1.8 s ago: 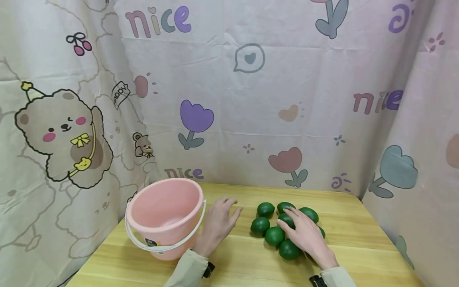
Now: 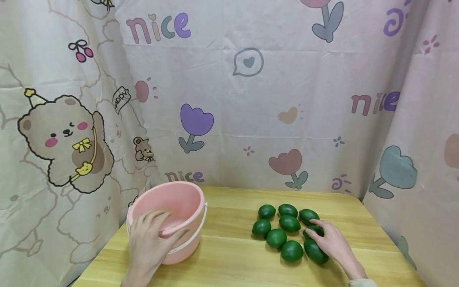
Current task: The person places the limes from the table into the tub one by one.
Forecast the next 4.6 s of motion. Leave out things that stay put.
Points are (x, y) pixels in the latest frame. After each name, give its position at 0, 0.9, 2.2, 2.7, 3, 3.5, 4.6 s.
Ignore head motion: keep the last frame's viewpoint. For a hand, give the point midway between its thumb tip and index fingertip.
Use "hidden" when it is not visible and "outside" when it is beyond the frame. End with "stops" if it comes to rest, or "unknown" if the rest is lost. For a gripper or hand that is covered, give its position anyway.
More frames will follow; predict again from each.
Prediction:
green lime: (316, 251) (316, 251) (318, 249) (315, 237) (301, 230) (286, 220) (248, 216)
left hand: (174, 225) (150, 236) stops
right hand: (304, 227) (315, 238) (315, 249) (310, 237) (293, 229) (278, 222) (237, 217)

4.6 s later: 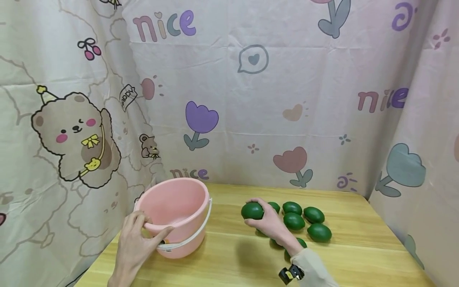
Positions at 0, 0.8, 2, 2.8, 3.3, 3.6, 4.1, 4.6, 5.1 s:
green lime: (252, 211) (225, 197) (202, 193) (182, 215) stops
right hand: (241, 213) (214, 198) (190, 195) (187, 196) (193, 196) (200, 197) (220, 200) (236, 204) (254, 206)

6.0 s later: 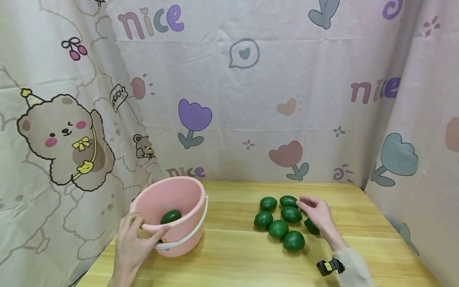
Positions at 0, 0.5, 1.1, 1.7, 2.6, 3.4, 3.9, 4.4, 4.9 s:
green lime: (314, 225) (314, 225) (314, 225) (316, 226) (319, 222) (306, 210) (289, 205) (269, 202) (240, 198)
right hand: (296, 201) (318, 205) (321, 218) (316, 223) (316, 221) (298, 210) (279, 208) (259, 202) (231, 200)

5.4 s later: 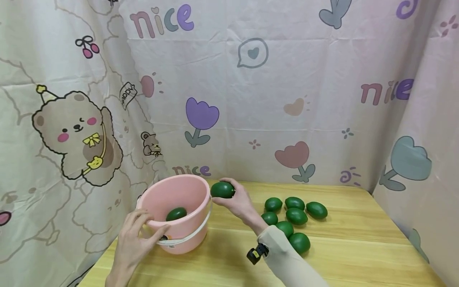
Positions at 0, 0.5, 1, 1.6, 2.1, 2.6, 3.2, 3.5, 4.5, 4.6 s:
green lime: (222, 191) (206, 188) (200, 190) (193, 210) stops
right hand: (211, 191) (195, 189) (190, 190) (198, 191) (205, 194) (223, 199) (244, 203) (254, 207) (306, 200) (313, 201)

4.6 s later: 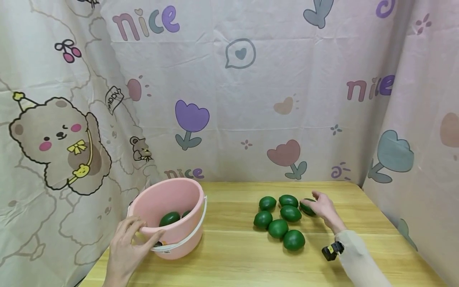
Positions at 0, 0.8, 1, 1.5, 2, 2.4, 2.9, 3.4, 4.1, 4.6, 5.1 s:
green lime: (309, 206) (309, 207) (309, 207) (309, 206) (311, 205) (312, 202) (308, 197) (294, 195) (272, 197) (247, 196) (227, 193)
right hand: (306, 198) (312, 203) (311, 204) (306, 208) (308, 204) (306, 201) (300, 196) (286, 195) (263, 199) (236, 198) (218, 195)

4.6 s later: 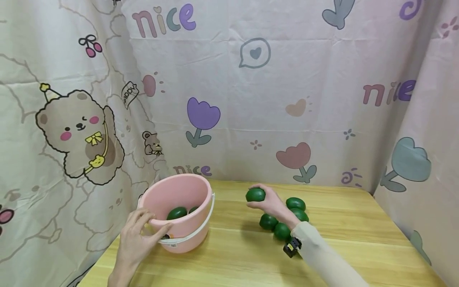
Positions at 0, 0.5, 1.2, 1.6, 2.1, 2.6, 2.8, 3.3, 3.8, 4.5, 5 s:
green lime: (256, 195) (236, 191) (211, 188) (200, 191) (195, 195) hidden hidden hidden hidden hidden hidden
right hand: (244, 197) (227, 193) (199, 191) (188, 193) (183, 198) (188, 192) (192, 190) (198, 189) (216, 193) (249, 196) (272, 199)

